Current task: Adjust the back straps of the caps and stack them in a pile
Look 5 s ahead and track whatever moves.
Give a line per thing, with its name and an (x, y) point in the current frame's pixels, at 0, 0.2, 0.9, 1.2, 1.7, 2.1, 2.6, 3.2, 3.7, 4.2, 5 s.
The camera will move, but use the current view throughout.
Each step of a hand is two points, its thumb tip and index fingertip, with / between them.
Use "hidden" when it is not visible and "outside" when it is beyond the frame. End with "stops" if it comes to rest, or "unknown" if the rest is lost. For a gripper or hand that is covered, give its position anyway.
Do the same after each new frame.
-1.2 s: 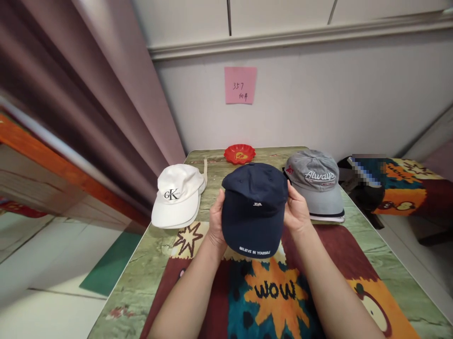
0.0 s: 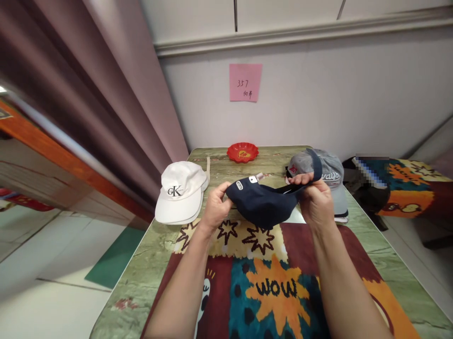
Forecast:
navy blue cap: (266, 202) (264, 205) (253, 206) (251, 208) (257, 210) (257, 214) (252, 208) (254, 209) (255, 209) stops
left hand: (239, 198)/(238, 196) (240, 203)/(245, 202) (232, 198)/(239, 192) (237, 199)/(244, 192) (252, 199)/(252, 191) (259, 203)/(261, 194) (249, 195)/(250, 191) (252, 197)/(251, 192) (254, 198)/(253, 192) (256, 202)/(257, 194) (255, 200)/(257, 194)
right hand: (300, 189)/(305, 185) (296, 192)/(295, 188) (279, 185)/(278, 191) (265, 192)/(265, 195) (260, 194)/(261, 201) (258, 196)/(257, 199) (271, 186)/(266, 188) (266, 191)/(267, 201) (263, 195)/(266, 206) (264, 197)/(264, 204) (260, 195)/(260, 200)

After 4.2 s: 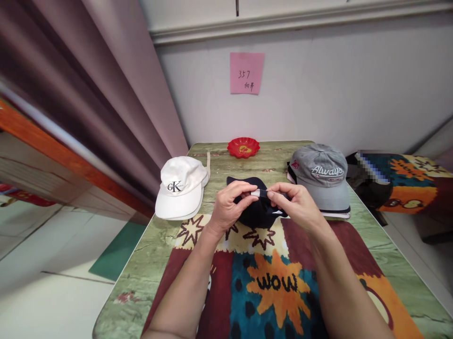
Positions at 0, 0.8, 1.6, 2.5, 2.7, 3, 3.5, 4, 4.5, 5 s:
left hand: (258, 198)/(258, 189) (256, 196)/(258, 189) (254, 197)/(258, 192) (256, 193)/(250, 191) (255, 192)/(248, 190) (254, 191)/(247, 190) (256, 193)/(251, 191) (255, 193)/(252, 191) (252, 191)/(248, 190) (259, 196)/(255, 194)
right hand: (266, 193)/(266, 200) (262, 191)/(262, 196) (261, 191)/(261, 197) (260, 191)/(260, 194) (260, 192)/(262, 197) (258, 191)/(259, 197) (256, 193)/(258, 198) (262, 192)/(263, 198) (265, 194)/(263, 197) (261, 194)/(262, 196)

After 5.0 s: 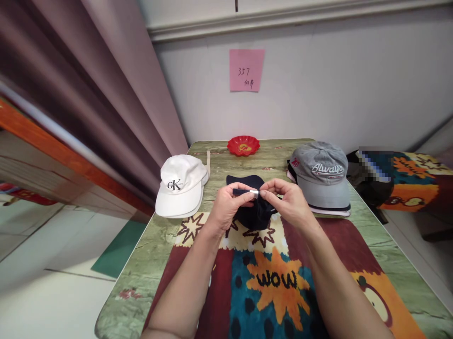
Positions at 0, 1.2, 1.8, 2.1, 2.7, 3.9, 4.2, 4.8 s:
navy blue cap: (253, 207) (252, 204) (250, 203) (249, 203) (247, 200) (255, 207) (244, 203) (220, 178)
left hand: (258, 194)/(254, 192) (249, 194)/(246, 197) (246, 192)/(243, 195) (244, 191)/(242, 194) (236, 201)/(236, 197) (204, 184)/(231, 177) (212, 176)/(230, 169) (188, 173)/(199, 160)
right hand: (260, 192)/(262, 194) (266, 190)/(259, 192) (264, 191)/(264, 197) (266, 190)/(263, 193) (270, 198)/(271, 199) (288, 178)/(279, 177) (273, 176)/(259, 181) (256, 187)/(257, 186)

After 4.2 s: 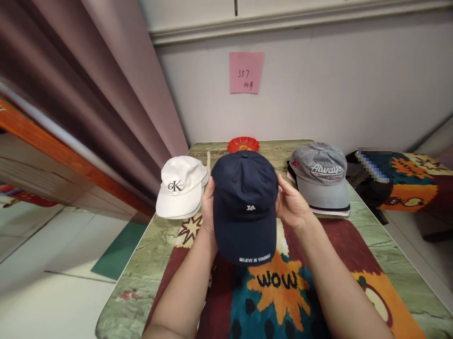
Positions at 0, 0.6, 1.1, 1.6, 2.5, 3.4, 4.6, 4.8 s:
navy blue cap: (245, 203) (222, 178) (331, 119) (323, 162) hidden (325, 160) (320, 163) (319, 164)
left hand: (213, 177)/(231, 170) (189, 173)/(200, 161) (234, 178)/(248, 178) (238, 180)/(245, 181) (236, 181)/(242, 181) (234, 182)/(241, 181) (191, 174)/(189, 173) (164, 181)/(147, 178)
right hand: (273, 176)/(259, 181) (256, 188)/(258, 186) (348, 164)/(349, 157) (346, 184)/(352, 182) unknown

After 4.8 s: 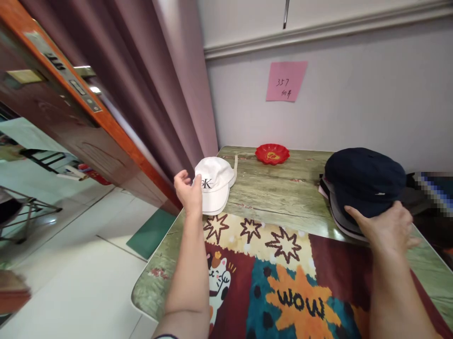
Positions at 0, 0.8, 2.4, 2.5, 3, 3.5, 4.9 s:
white CK cap: (214, 183) (212, 182) (238, 157) (257, 161) (292, 193) (285, 202) (289, 212)
left hand: (199, 176)/(185, 171) (210, 190)/(188, 187) (220, 178)/(218, 169) (233, 182)/(232, 172) (258, 186)/(274, 187) (249, 173)/(268, 175) (278, 202)/(274, 196)
right hand: (346, 203)/(393, 199) (365, 193)/(392, 185) unknown

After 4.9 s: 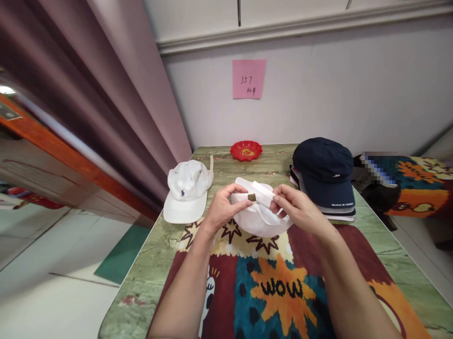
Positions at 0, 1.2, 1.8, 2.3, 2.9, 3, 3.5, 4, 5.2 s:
white CK cap: (260, 209) (256, 207) (262, 202) stops
right hand: (272, 197)/(273, 204) (258, 196)/(259, 199) (272, 192)/(266, 192) (264, 194)/(264, 198) (263, 198)/(264, 201) (263, 197)/(262, 201) (265, 199)/(265, 203) (266, 199)/(265, 202) (259, 205)/(257, 206)

